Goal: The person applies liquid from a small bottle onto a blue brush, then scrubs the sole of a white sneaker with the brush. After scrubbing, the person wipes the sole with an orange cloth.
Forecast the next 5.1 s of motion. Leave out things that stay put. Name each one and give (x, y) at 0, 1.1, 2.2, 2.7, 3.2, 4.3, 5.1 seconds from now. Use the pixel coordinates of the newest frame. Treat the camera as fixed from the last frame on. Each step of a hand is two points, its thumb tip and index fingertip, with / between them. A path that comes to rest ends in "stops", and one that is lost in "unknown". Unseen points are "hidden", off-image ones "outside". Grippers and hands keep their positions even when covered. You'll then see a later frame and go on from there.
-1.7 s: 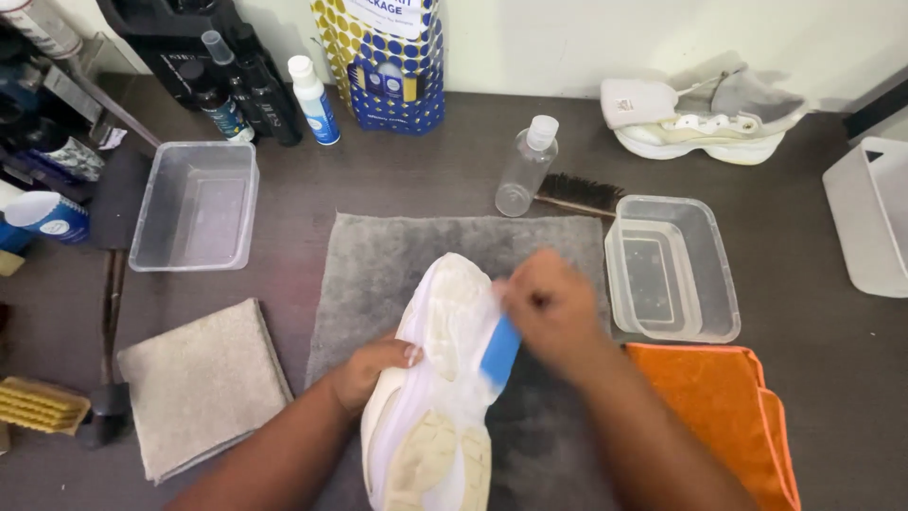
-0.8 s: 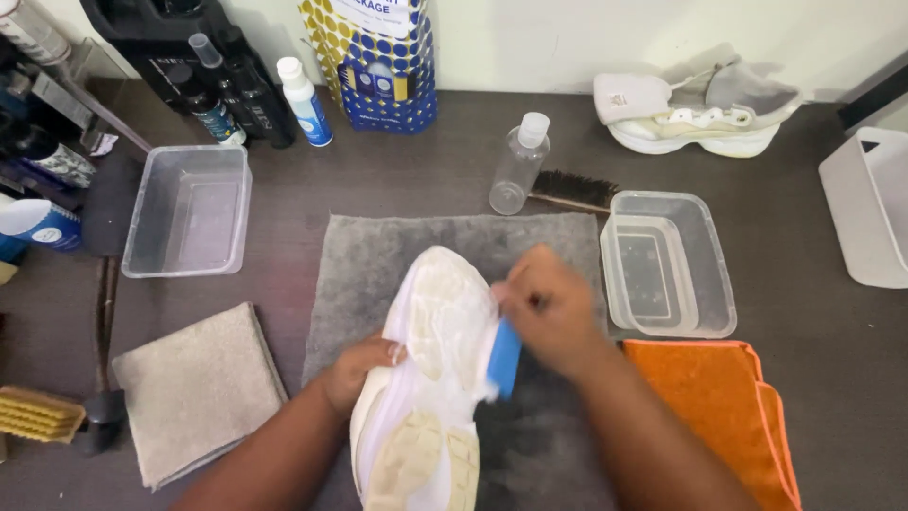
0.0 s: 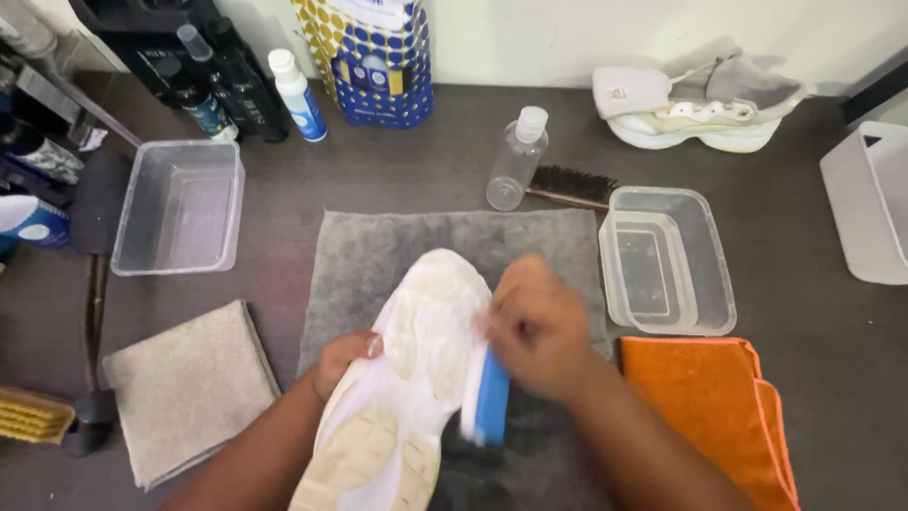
white sneaker with cream sole: (403, 389) (399, 406) (416, 417) (412, 422) (416, 424) stops
blue brush with red handle: (490, 390) (519, 314) (513, 301) (505, 359) (499, 357) (499, 329) (500, 321)
left hand: (356, 343)/(383, 346) (366, 366)/(387, 370) (399, 393)/(454, 385) (398, 399)/(458, 387) (408, 405)/(469, 378) (425, 407)/(479, 397) (431, 398)/(475, 385)
right hand: (471, 308)/(507, 339) (524, 253)/(542, 283) (518, 248)/(527, 271) (487, 287)/(502, 317) (485, 280)/(502, 310) (499, 264)/(512, 287) (502, 259)/(524, 293)

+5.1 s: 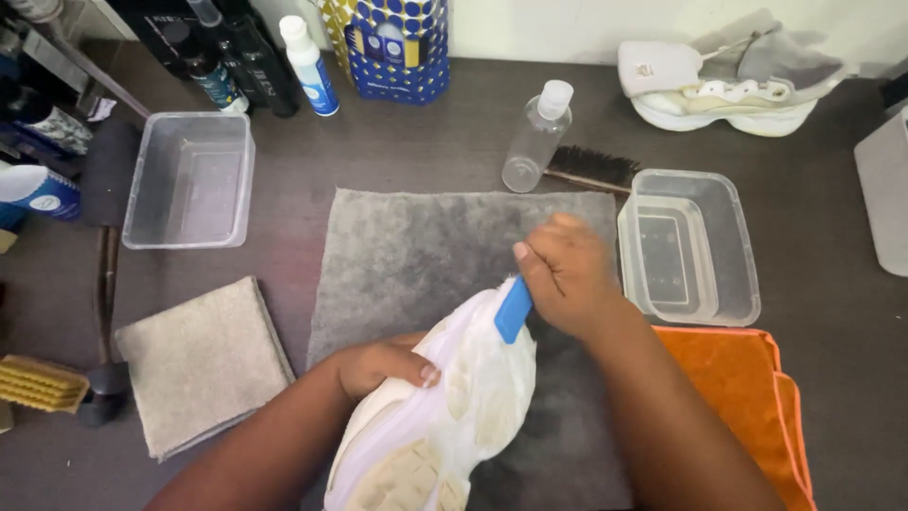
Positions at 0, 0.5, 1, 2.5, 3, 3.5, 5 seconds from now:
white sneaker with cream sole: (433, 407) (426, 416) (416, 419) (423, 390) (427, 366) (434, 362) (439, 370)
blue brush with red handle: (515, 307) (493, 395) (477, 429) (522, 402) (515, 221) (505, 262) (466, 246)
left hand: (442, 384)/(488, 371) (443, 385)/(483, 381) (449, 384)/(481, 387) (417, 365)/(469, 337) (393, 339)/(435, 321) (399, 330)/(437, 313) (410, 334)/(451, 312)
right hand: (520, 243)/(540, 278) (485, 321)/(499, 324) (465, 344)/(493, 353) (502, 320)/(522, 337) (543, 241)/(542, 235) (504, 289)/(509, 257) (726, 404)/(778, 389)

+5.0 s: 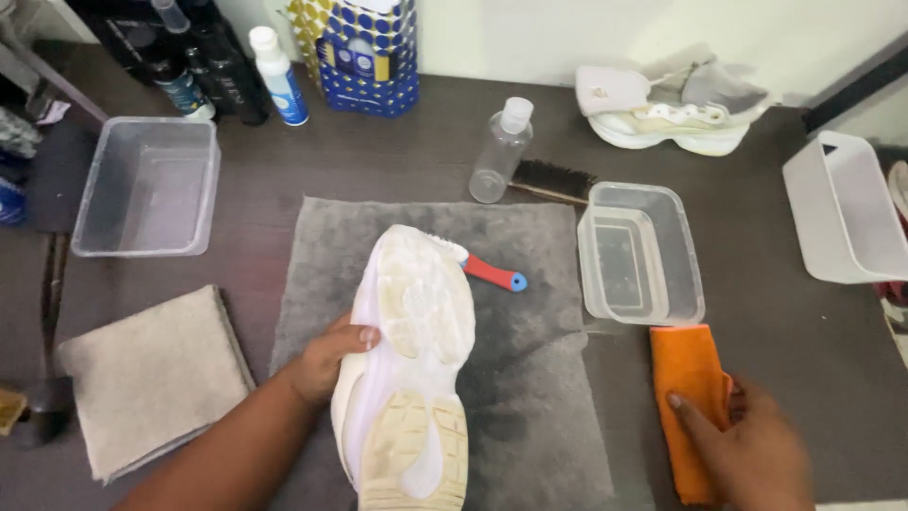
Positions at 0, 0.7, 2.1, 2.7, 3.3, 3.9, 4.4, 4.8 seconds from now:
white sneaker with cream sole: (406, 372) (410, 378) (399, 406) (404, 383) (417, 382) (391, 372) (418, 378) (419, 377)
orange cloth: (691, 405) (744, 325) (420, 309) (498, 351) (527, 244) (455, 393) (496, 235) (439, 244)
left hand: (377, 337)/(418, 315) (381, 362)/(422, 334) (380, 374)/(420, 344) (386, 374)/(447, 331) (383, 375)/(444, 343) (380, 372)/(456, 333) (389, 373)/(448, 334) (393, 372)/(448, 333)
right hand: (678, 397)/(725, 381) (723, 340)/(764, 254) (455, 337)/(410, 321) (505, 378)/(509, 423) (540, 252)/(546, 216) (476, 443)/(459, 433) (533, 200)/(471, 204) (456, 203)/(453, 242)

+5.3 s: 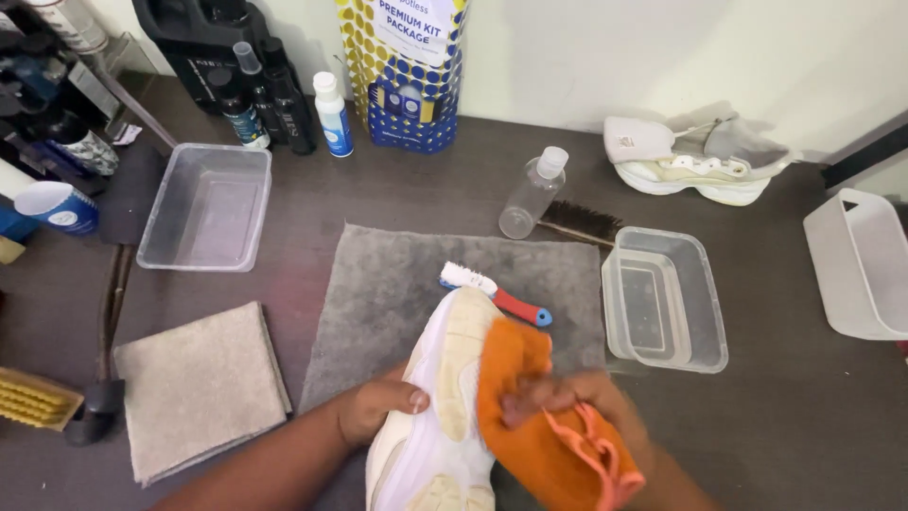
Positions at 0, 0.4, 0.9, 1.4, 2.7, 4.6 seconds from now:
white sneaker with cream sole: (440, 409) (447, 406) (443, 410) (444, 407) (432, 409) (424, 436)
orange cloth: (546, 422) (586, 289) (513, 331) (472, 290) (510, 440) (427, 359)
left hand: (424, 406)/(479, 374) (421, 406)/(476, 367) (423, 402)/(478, 367) (418, 406)/(482, 351) (425, 402)/(473, 375) (470, 369)/(473, 331)
right hand: (640, 487)/(553, 413) (604, 292)/(635, 242) (532, 326)/(543, 271) (495, 304)/(467, 286) (568, 473)/(503, 445) (474, 379)/(441, 357)

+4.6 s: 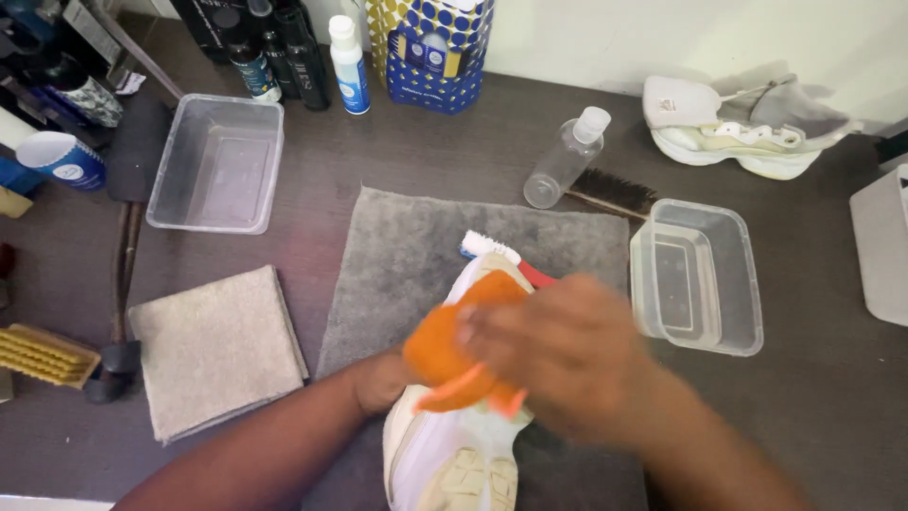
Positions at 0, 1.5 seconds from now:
white sneaker with cream sole: (451, 422) (459, 398)
orange cloth: (465, 348) (505, 308)
left hand: (501, 353)/(506, 314) (441, 389)/(493, 332)
right hand: (518, 373)/(481, 346) (532, 373)/(505, 313)

